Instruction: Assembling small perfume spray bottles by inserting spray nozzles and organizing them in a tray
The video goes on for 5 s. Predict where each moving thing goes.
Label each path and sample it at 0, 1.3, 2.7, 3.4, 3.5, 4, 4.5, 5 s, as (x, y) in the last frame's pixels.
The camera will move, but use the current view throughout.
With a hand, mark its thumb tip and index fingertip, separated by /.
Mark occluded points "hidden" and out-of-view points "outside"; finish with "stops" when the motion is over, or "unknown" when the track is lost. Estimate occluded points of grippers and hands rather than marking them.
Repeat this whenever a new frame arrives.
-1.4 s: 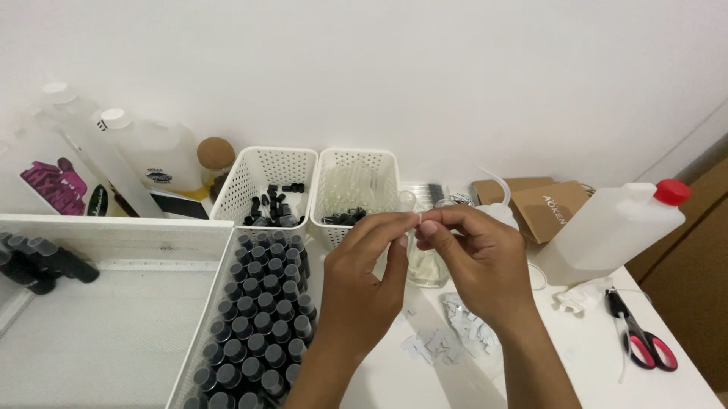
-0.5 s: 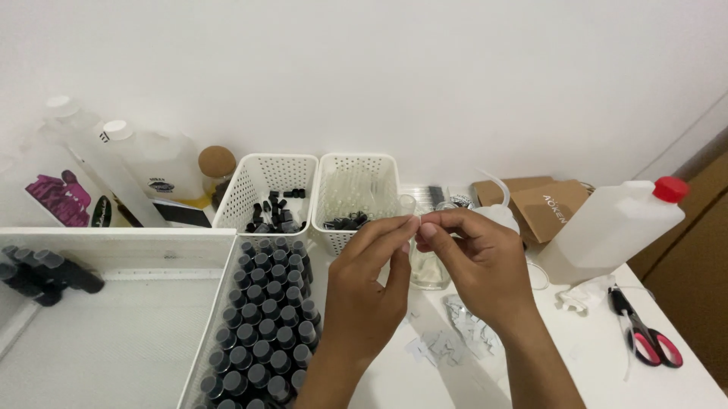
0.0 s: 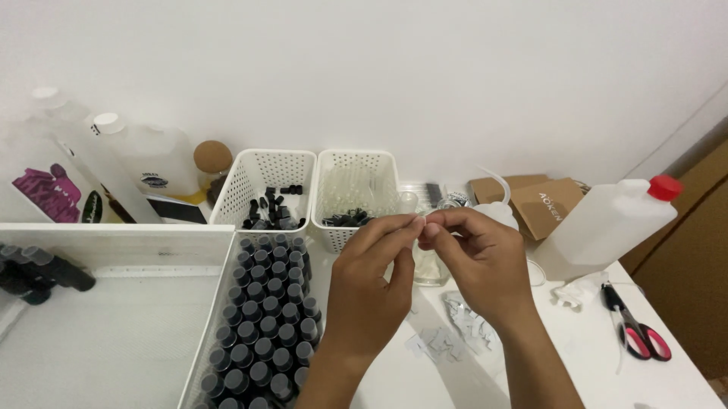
small clear logo sticker: (422, 218) (369, 223) (415, 230) (433, 252) (431, 258) (420, 239) (449, 225) (476, 219)
left hand: (405, 240)/(425, 219) (360, 226)/(367, 224) (415, 243)/(409, 234) (412, 248)/(414, 246) (418, 253)/(415, 261) (400, 243)/(397, 254) (339, 230)/(332, 225) (307, 298)/(294, 295)
right hand: (430, 227)/(424, 227) (431, 256)/(426, 256) (421, 233)/(412, 244) (449, 249)/(447, 258) (445, 253)/(442, 262) (432, 243)/(426, 239) (456, 225)/(453, 231) (486, 221)/(481, 221)

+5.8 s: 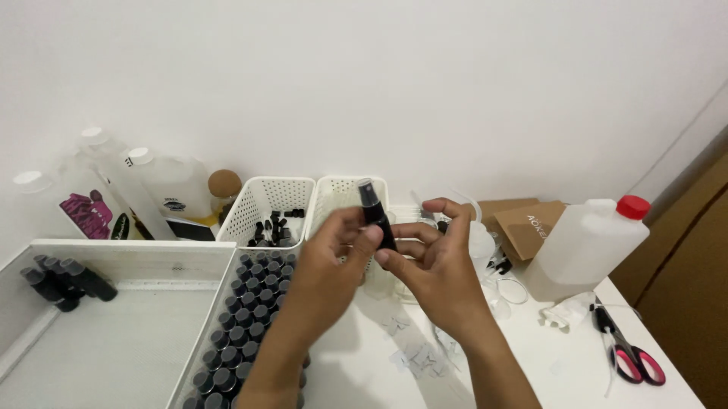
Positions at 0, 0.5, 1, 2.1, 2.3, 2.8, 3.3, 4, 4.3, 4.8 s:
small clear logo sticker: (419, 202) (393, 226) (377, 239) (385, 241) (385, 240) (384, 239) (372, 237) (378, 246) (381, 245) (380, 254)
black spray bottle with clear cap: (377, 217) (353, 214) (375, 216) (387, 218) (388, 219) (385, 218) (372, 210) (370, 221) (382, 218) (389, 225)
left hand: (377, 230)/(378, 216) (335, 219)/(358, 208) (361, 236)/(377, 222) (385, 250)/(391, 227) (386, 246)/(393, 227) (385, 243)/(391, 227) (371, 243)/(377, 220) (364, 243)/(381, 225) (371, 241)/(382, 237) (364, 241)/(387, 240)
right hand: (382, 254)/(424, 216) (405, 231)/(398, 235) (390, 234)/(386, 243) (398, 235)/(397, 245) (394, 234)/(394, 247) (394, 233)/(393, 245) (407, 230)/(403, 218) (391, 235)/(381, 236) (397, 229)/(393, 245) (393, 242)/(395, 246)

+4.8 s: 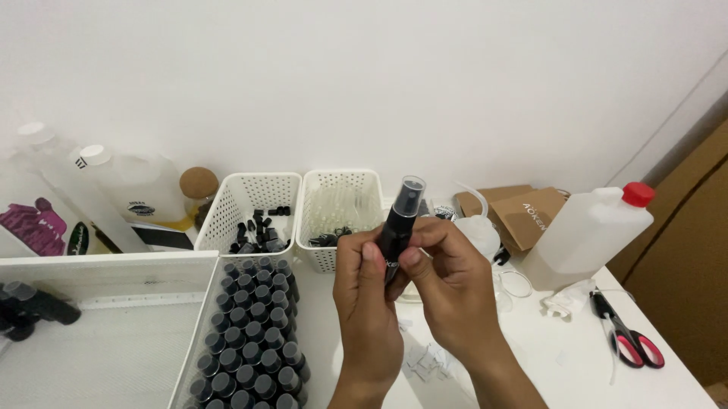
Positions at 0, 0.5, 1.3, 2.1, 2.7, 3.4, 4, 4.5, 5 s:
black spray bottle with clear cap: (398, 228) (405, 231) (391, 267) (23, 326) (4, 316) hidden hidden hidden hidden
left hand: (371, 248)/(396, 245) (375, 248)/(400, 238) (410, 286)/(384, 240) (10, 324)/(4, 310) outside (305, 362)/(303, 329) (372, 383)/(389, 370) (387, 344)/(394, 343) (379, 301)/(385, 290)
right hand: (405, 249)/(406, 252) (400, 260)/(414, 255) (424, 253)/(410, 254) (508, 245)/(483, 230) (492, 251)/(471, 241) (490, 250)/(475, 243) (501, 250)/(482, 240) (506, 249)/(486, 240) (416, 298)/(400, 284)

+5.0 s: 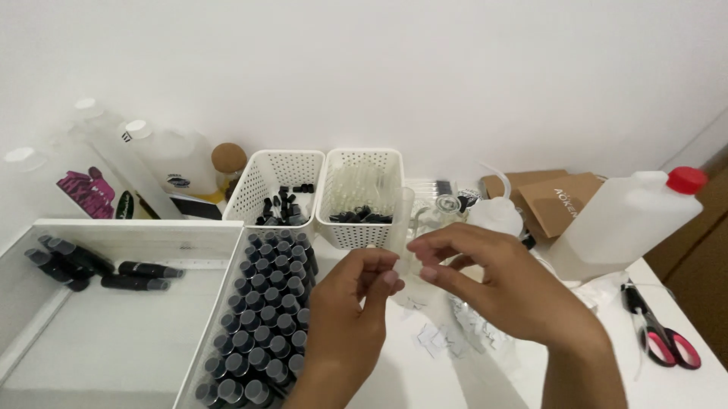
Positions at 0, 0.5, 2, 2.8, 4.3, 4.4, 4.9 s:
small white-backed sticker: (404, 273) (429, 258) (436, 246) stops
black spray bottle with clear cap: (134, 283) (134, 283) (86, 260) (94, 312) (121, 299) (104, 283) (86, 272)
left hand: (389, 272)/(395, 262) (269, 265)/(273, 259) (91, 264)/(87, 254) (57, 256)/(73, 252) (120, 310)/(128, 300) (111, 299)/(108, 290) (66, 268)/(76, 259)
right hand: (424, 269)/(410, 256) (437, 252)/(435, 255) (453, 242)/(446, 240) stops

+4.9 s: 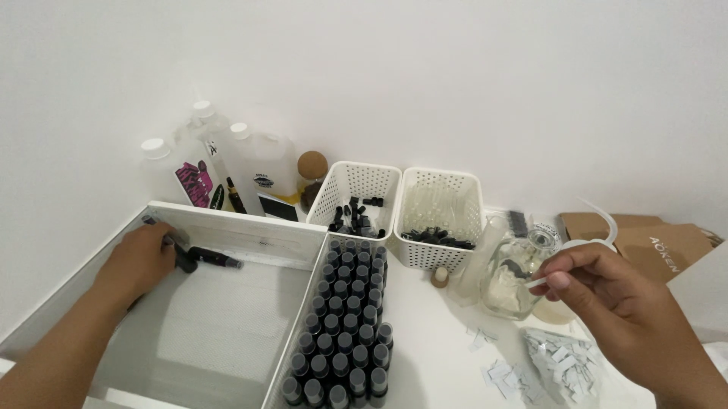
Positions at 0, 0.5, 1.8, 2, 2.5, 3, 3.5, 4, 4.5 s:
small white-backed sticker: (536, 283) (542, 280) (541, 283) (538, 284) (534, 284) (533, 282) (531, 282) (529, 281) (524, 255)
left hand: (168, 248)/(174, 241) (157, 267)/(139, 269) (196, 251)/(199, 245) (224, 266)/(233, 258) (224, 263)/(238, 259) (227, 242)/(230, 246) (214, 252)/(221, 237) (223, 234)/(228, 215) (512, 315)/(496, 283)
right hand: (557, 283)/(547, 277) (566, 281)/(553, 276) (563, 282)/(553, 278) (559, 283)/(548, 279) (554, 281)/(543, 281) (552, 279)/(540, 278) (550, 280)/(537, 278) (546, 277)/(535, 277) (543, 249)/(534, 252)

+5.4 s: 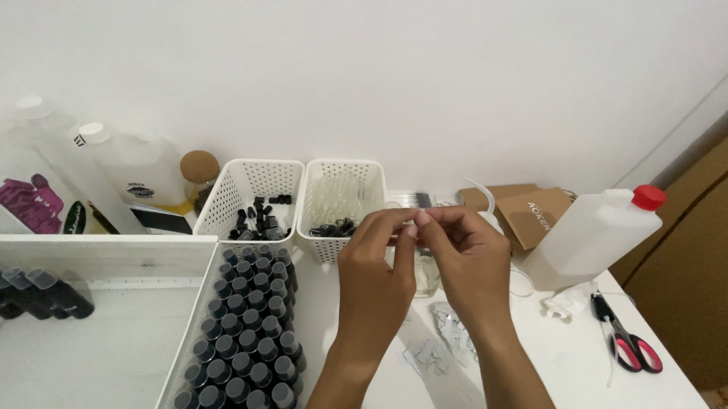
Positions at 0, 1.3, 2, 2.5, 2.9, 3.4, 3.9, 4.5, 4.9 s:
small white-backed sticker: (412, 223) (420, 223) (425, 220) (421, 227) (417, 229) (416, 232) (419, 246) (419, 241) (421, 240)
left hand: (409, 229)/(421, 216) (405, 235)/(423, 214) (409, 246)/(428, 216) (411, 232)/(421, 224) (407, 231)/(414, 229) (407, 233)/(414, 234) (415, 248)/(416, 246) (412, 241)/(418, 241) (419, 246)/(426, 240)
right hand: (421, 217)/(420, 219) (430, 226)/(427, 219) (431, 226)/(428, 219) (431, 231)/(426, 229) (426, 233)/(424, 236) (424, 235)/(422, 237) (428, 249)/(427, 251) (427, 244)/(425, 242) (429, 243)/(428, 241)

